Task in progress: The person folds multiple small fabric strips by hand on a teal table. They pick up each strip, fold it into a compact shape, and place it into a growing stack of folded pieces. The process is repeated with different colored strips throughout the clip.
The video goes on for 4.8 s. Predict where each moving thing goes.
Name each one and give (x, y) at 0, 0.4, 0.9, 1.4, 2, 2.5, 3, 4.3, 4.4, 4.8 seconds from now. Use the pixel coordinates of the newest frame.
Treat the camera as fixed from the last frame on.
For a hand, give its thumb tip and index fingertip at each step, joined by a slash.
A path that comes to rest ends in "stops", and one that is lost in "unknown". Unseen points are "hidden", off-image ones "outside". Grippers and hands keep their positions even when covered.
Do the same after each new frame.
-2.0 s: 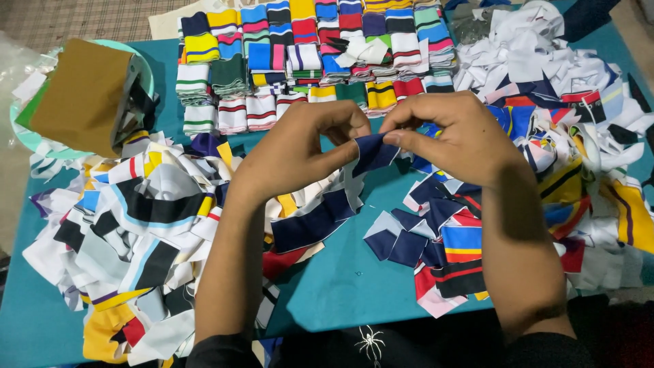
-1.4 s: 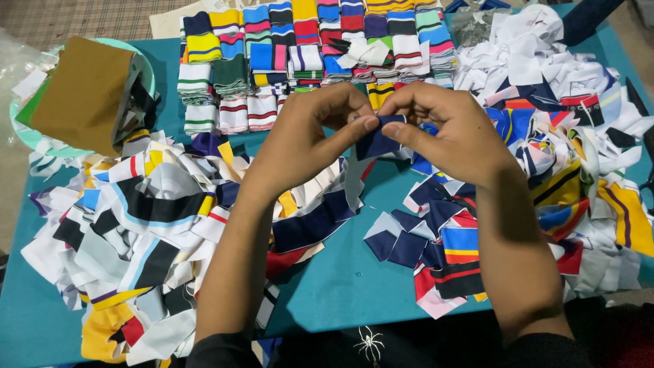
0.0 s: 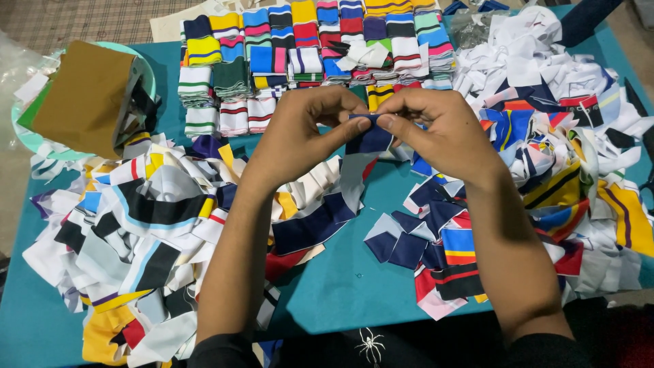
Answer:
left hand: (371, 122)/(371, 122) (369, 115)/(366, 121) (362, 119)/(366, 119) (363, 117)/(363, 117) (346, 117)/(367, 116) (364, 124)/(366, 110) (362, 130)/(368, 123) (347, 118)/(370, 118) (342, 113)/(370, 114) (375, 128)/(376, 124)
right hand: (380, 118)/(372, 118) (374, 123)/(368, 112) (383, 115)/(377, 113) (372, 118)/(364, 101) (385, 111)/(382, 107) (401, 101)/(378, 86) (384, 110)/(377, 102) (395, 112)/(387, 117) (399, 112)/(385, 115) (384, 115)/(373, 100)

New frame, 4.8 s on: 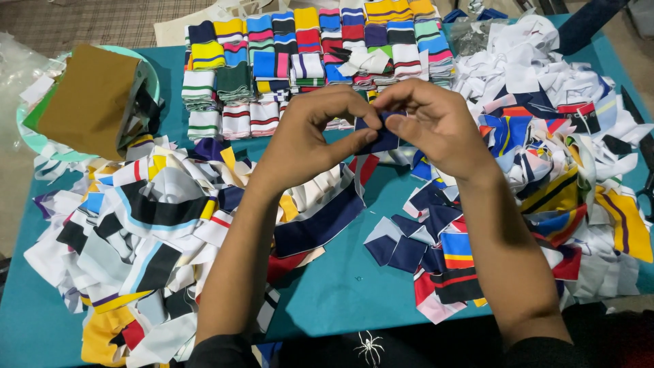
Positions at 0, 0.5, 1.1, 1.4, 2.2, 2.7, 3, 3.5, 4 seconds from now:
navy and pale blue fabric strip: (358, 182) (355, 177) (352, 173) (369, 168) (443, 138) (380, 216) (378, 228) stops
left hand: (379, 131)/(380, 127) (376, 107)/(370, 108) (377, 98)/(374, 94) (400, 128)/(396, 95) (419, 220)/(435, 199) (360, 136)/(345, 114) (349, 140)/(352, 136) (354, 143)/(356, 140) (357, 149)/(355, 148)
right hand: (387, 118)/(377, 104) (385, 112)/(377, 102) (383, 110)/(372, 98) (398, 90)/(396, 82) (497, 26)/(502, 24) (384, 120)/(381, 114) (365, 148)/(361, 143) (362, 148)/(357, 147) (365, 149)/(359, 141)

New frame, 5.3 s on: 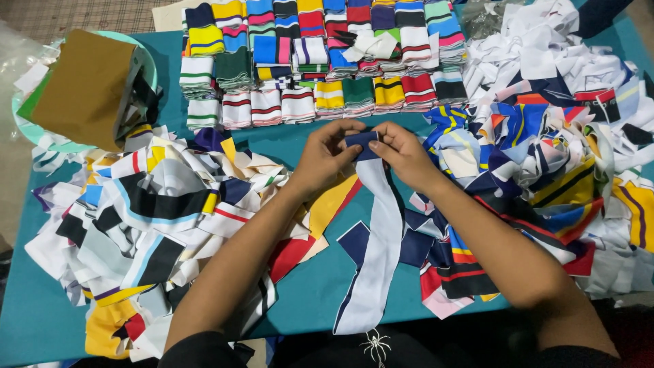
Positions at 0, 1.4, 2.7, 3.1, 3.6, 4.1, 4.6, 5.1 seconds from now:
navy and pale blue fabric strip: (384, 227) (366, 232) (364, 222) (363, 217) (359, 221) (358, 217) stops
left hand: (361, 145)/(364, 125) (348, 143)/(361, 136) (358, 136)/(360, 136) (363, 144)/(362, 138) (350, 132)/(361, 129) (364, 143)/(362, 123) (361, 140)/(359, 142) (366, 146)/(363, 137)

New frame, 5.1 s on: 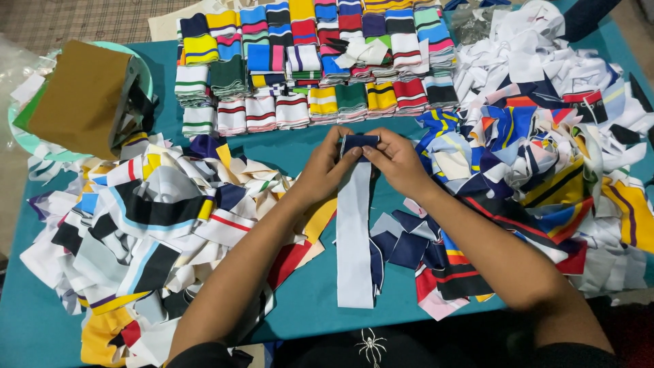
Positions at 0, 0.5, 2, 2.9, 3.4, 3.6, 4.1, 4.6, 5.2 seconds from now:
navy and pale blue fabric strip: (354, 219) (355, 209) (356, 211) (356, 205) (357, 211) (357, 210) (359, 205) stops
left hand: (359, 150)/(356, 142) (359, 149)/(356, 144) (356, 145)/(355, 134) (359, 147)/(358, 137) (338, 137)/(355, 140) (356, 148)/(356, 137) (357, 150)/(358, 141) (360, 147)/(360, 136) (345, 147)/(355, 133)

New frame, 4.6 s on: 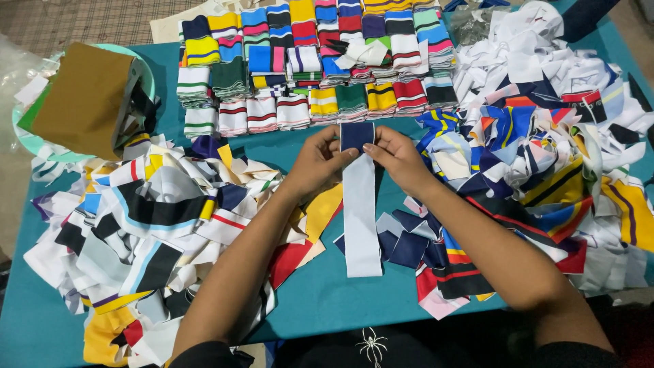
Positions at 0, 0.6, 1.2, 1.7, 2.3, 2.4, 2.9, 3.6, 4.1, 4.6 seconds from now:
navy and pale blue fabric strip: (360, 199) (358, 204) (359, 203) (360, 204) (360, 194) (361, 193) (362, 200) (362, 194) (360, 186) (358, 186)
left hand: (360, 149)/(360, 138) (344, 149)/(355, 135) (356, 154)/(355, 136) (357, 147)/(358, 141) (354, 144)/(355, 139) (357, 147)/(356, 138) (339, 144)/(354, 140) (357, 152)/(356, 146) (359, 150)/(357, 141) (353, 155)/(358, 142)

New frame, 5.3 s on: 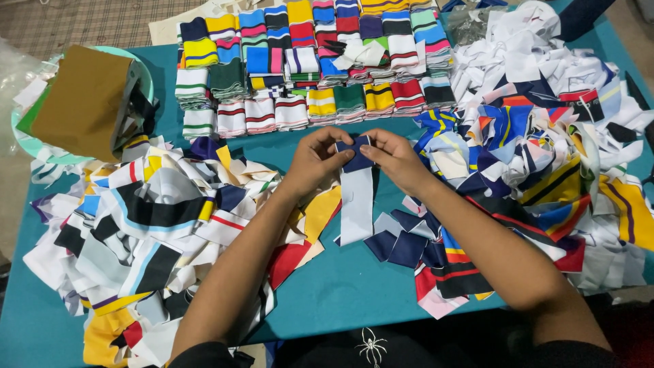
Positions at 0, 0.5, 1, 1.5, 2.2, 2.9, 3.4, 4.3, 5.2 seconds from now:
navy and pale blue fabric strip: (357, 189) (356, 179) (356, 176) (352, 172) (357, 165) (356, 165) (356, 153) stops
left hand: (355, 158)/(354, 142) (351, 140)/(354, 138) (349, 154)/(354, 138) (351, 149)/(347, 133) (357, 146)/(355, 143) (343, 143)/(353, 136) (356, 150)/(355, 133) (348, 153)/(351, 137) (355, 151)/(354, 137)
right hand: (360, 148)/(352, 142) (357, 145)/(351, 141) (363, 145)/(360, 137) (361, 154)/(357, 114) (364, 141)/(361, 138) (373, 147)/(359, 134) (363, 143)/(356, 137) (373, 139)/(361, 118) (359, 151)/(355, 146)

